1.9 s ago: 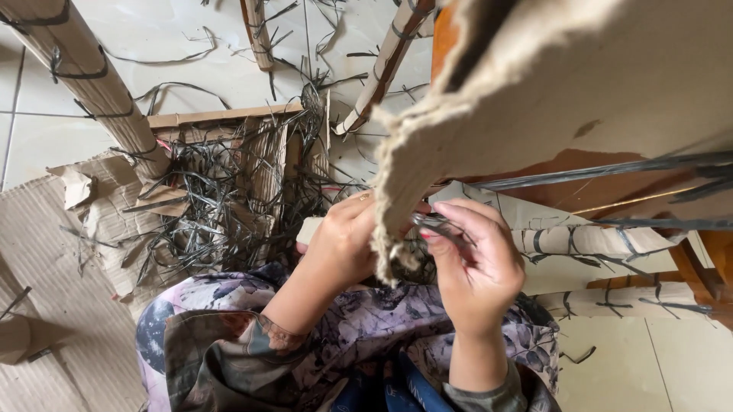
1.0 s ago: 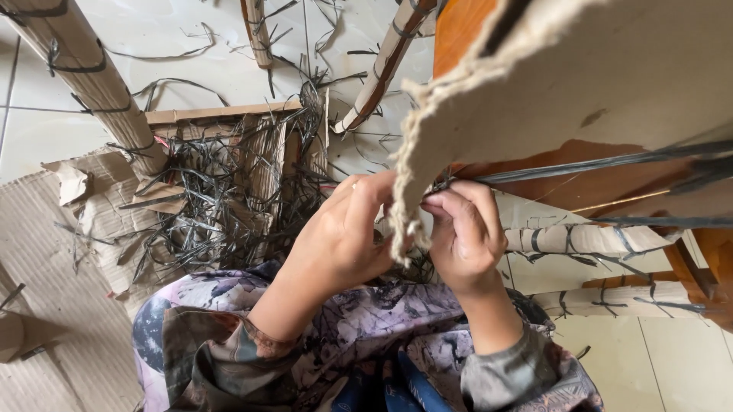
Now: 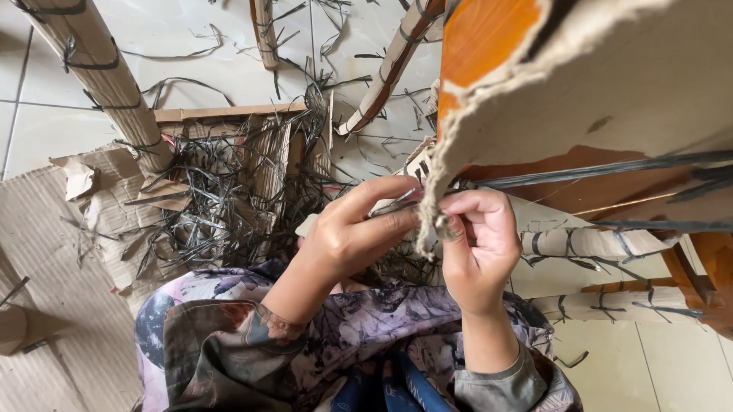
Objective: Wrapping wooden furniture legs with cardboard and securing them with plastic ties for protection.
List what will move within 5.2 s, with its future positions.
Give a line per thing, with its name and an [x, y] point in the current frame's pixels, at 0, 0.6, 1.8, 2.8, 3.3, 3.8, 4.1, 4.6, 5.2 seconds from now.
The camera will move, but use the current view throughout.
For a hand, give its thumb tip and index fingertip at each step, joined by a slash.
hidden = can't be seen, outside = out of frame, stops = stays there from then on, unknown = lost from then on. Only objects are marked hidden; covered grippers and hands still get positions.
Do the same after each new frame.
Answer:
dark plastic tie: [410, 199] [419, 200] [422, 196] [402, 195] [433, 184] [416, 191] [430, 232] [426, 211] [414, 196]
left hand: [411, 210]/[419, 216] [426, 234]/[412, 222] [345, 154]/[368, 183] [426, 201]/[425, 196] [425, 207]/[423, 205] [409, 196]/[416, 192] [399, 216]/[413, 181] [398, 208]/[381, 153] [404, 195]/[399, 175]
right hand: [446, 208]/[447, 209] [446, 215]/[451, 215] [458, 230]/[444, 243] [461, 228]/[451, 240] [435, 216]/[437, 212] [439, 203]/[437, 203] [431, 211]/[427, 204] [429, 202]/[420, 198] [413, 206]/[416, 207]

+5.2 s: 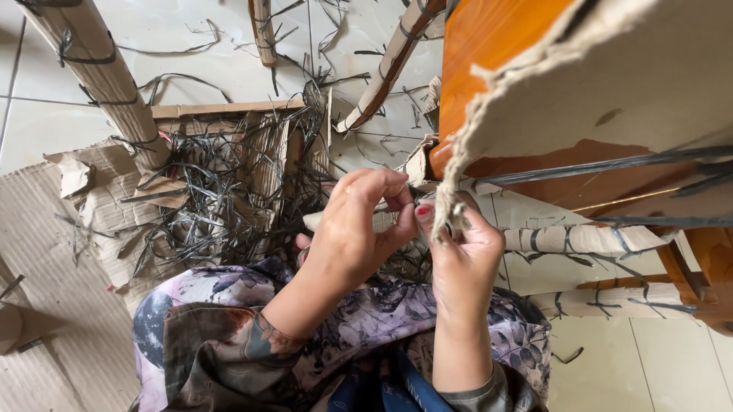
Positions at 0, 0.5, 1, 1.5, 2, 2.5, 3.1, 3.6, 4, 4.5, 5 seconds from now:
dark plastic tie: [419, 197] [448, 193] stops
curled cardboard piece: [316, 220] [316, 220] [371, 211] [377, 224] [386, 210] [387, 199] [394, 202] [389, 194] [394, 196] [392, 194] [388, 195]
dark plastic tie: hidden hidden hidden hidden hidden hidden hidden hidden hidden [359, 245] [384, 229]
left hand: [409, 196]/[403, 176] [338, 152]/[345, 138] [348, 215]/[348, 178] [373, 207]/[364, 188] [386, 203]/[367, 171] [389, 228]/[380, 215] [398, 237]/[372, 223] [366, 199]/[340, 175] [372, 204]/[364, 193] [369, 202]/[361, 196] [369, 203]/[361, 198]
right hand: [418, 206]/[420, 207] [455, 207]/[451, 195] [338, 228]/[362, 205] [374, 204]/[396, 190] [381, 195]/[431, 171] [403, 199]/[396, 190] [410, 197]/[395, 197] [373, 229]/[373, 225] [332, 270]/[334, 254] [356, 253]/[360, 240] [400, 228]/[400, 227]

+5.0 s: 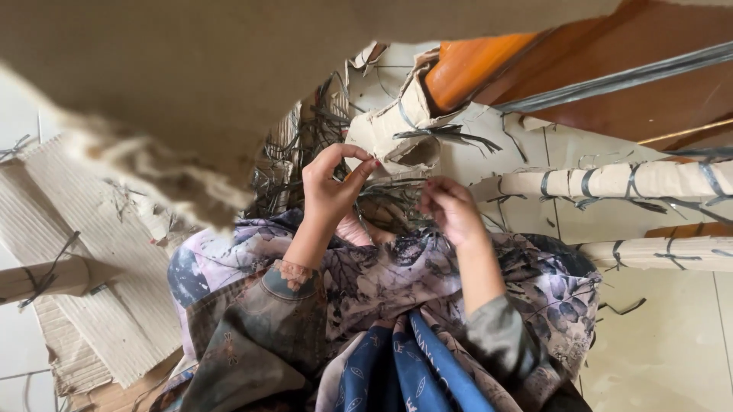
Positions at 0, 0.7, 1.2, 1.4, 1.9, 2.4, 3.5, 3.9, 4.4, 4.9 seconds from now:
curled cardboard piece: [392, 149] [388, 153] [389, 157] [383, 153] [381, 143] [386, 152] [293, 200] stops
dark plastic tie: [410, 188] [484, 192] [428, 177] [423, 172] [424, 158] [414, 149] [398, 190] [416, 203] [445, 182] [404, 192]
left hand: [378, 161]/[368, 156] [377, 170]/[347, 136] [416, 162]/[382, 114] [389, 166]/[373, 103] [396, 154]/[375, 91] [387, 134]/[382, 103] [431, 232]/[444, 225] [399, 215]/[404, 220] [408, 183]/[419, 174] [408, 179]/[413, 171]
right hand: [428, 184]/[428, 183] [502, 169]/[507, 171] [439, 170]/[443, 174] [435, 167]/[435, 171] [442, 144]/[434, 144] [437, 152]/[439, 148] [418, 197]/[405, 209] [417, 203]/[432, 216] [425, 200]/[443, 200] [430, 179]/[429, 176]

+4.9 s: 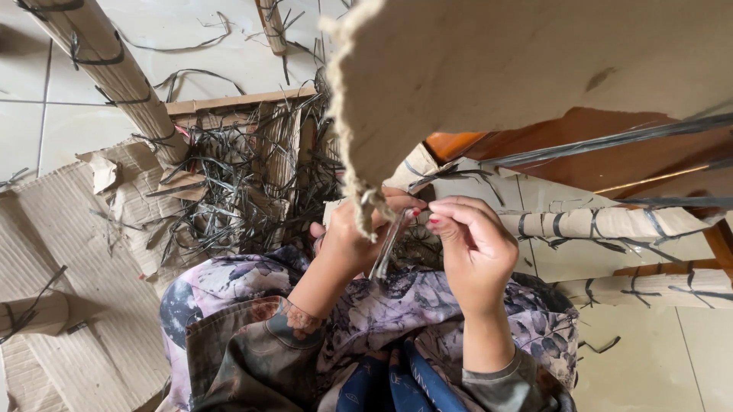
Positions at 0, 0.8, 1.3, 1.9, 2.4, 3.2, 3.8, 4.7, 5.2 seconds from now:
curled cardboard piece: [336, 213] [336, 213] [336, 213] [336, 213] [377, 219] [311, 211] stops
dark plastic tie: [405, 223] [403, 204] [397, 205] [392, 199] [391, 204] [407, 195] [383, 219] [387, 210] [395, 203]
left hand: [407, 212]/[412, 205] [399, 207]/[378, 184] [406, 218]/[393, 209] [372, 208]/[374, 211] [377, 222]/[347, 238] [397, 193]/[389, 189] [396, 208]/[387, 212] [378, 200]/[380, 208] [376, 227]/[391, 185]
right hand: [432, 212]/[430, 210] [418, 197]/[407, 202] [409, 208]/[403, 208] [418, 195]/[413, 196] [417, 229]/[418, 241] [424, 224]/[426, 235] [400, 234]/[399, 240] [399, 203]/[399, 198] [405, 207]/[397, 217]

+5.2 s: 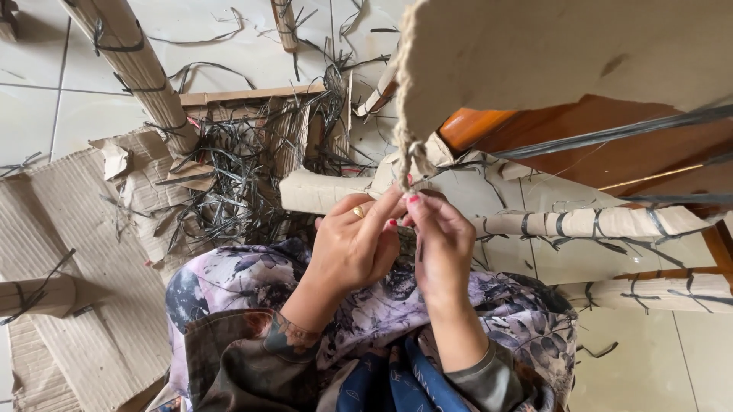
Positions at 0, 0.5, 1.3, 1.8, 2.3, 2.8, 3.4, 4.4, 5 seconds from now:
curled cardboard piece: [324, 192] [324, 192] [367, 193] [362, 203] [371, 201] [372, 206] [370, 207] [370, 215] [389, 211]
dark plastic tie: hidden hidden hidden hidden hidden hidden hidden [359, 147] [370, 189]
left hand: [384, 220]/[400, 178] [400, 194]/[389, 167] outside [386, 400]/[394, 398] [380, 183]/[375, 141] [383, 180]/[383, 167] [388, 186]/[390, 175] [383, 166]/[387, 141] [386, 200]/[384, 191]
right hand: [412, 200]/[403, 210] [408, 200]/[405, 198] [412, 211]/[429, 168] [438, 180]/[436, 171] [418, 175]/[400, 154] [363, 225]/[367, 222] [338, 226]/[338, 226] [412, 164]/[412, 152] [409, 202]/[404, 207]

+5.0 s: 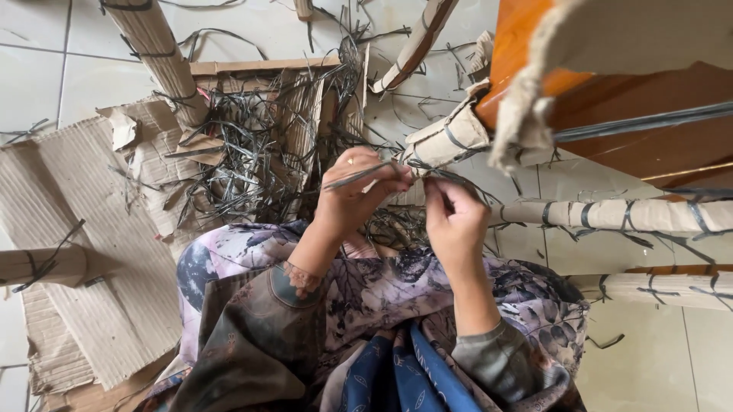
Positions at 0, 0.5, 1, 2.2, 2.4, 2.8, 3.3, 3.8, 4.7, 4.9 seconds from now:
dark plastic tie: [392, 172] [420, 196] [410, 206] [416, 170] [416, 166] [431, 181] [412, 195] [404, 207] [409, 182] [409, 187]
left hand: [408, 183]/[407, 174] [416, 194]/[422, 190] [414, 202]/[418, 203] [372, 152]/[385, 173] [374, 150]/[382, 179] [404, 188]/[397, 186] [407, 190]/[410, 185] [408, 193]/[410, 187] [402, 189]/[402, 184] [401, 194]/[400, 189]
right hand: [431, 187]/[425, 191] [420, 208]/[417, 200] [420, 193]/[417, 189] [469, 172]/[444, 186] [476, 171]/[454, 174] [461, 207]/[435, 209] [402, 234]/[394, 227] [436, 195]/[421, 188] [416, 189]/[416, 185] [414, 192]/[409, 184]

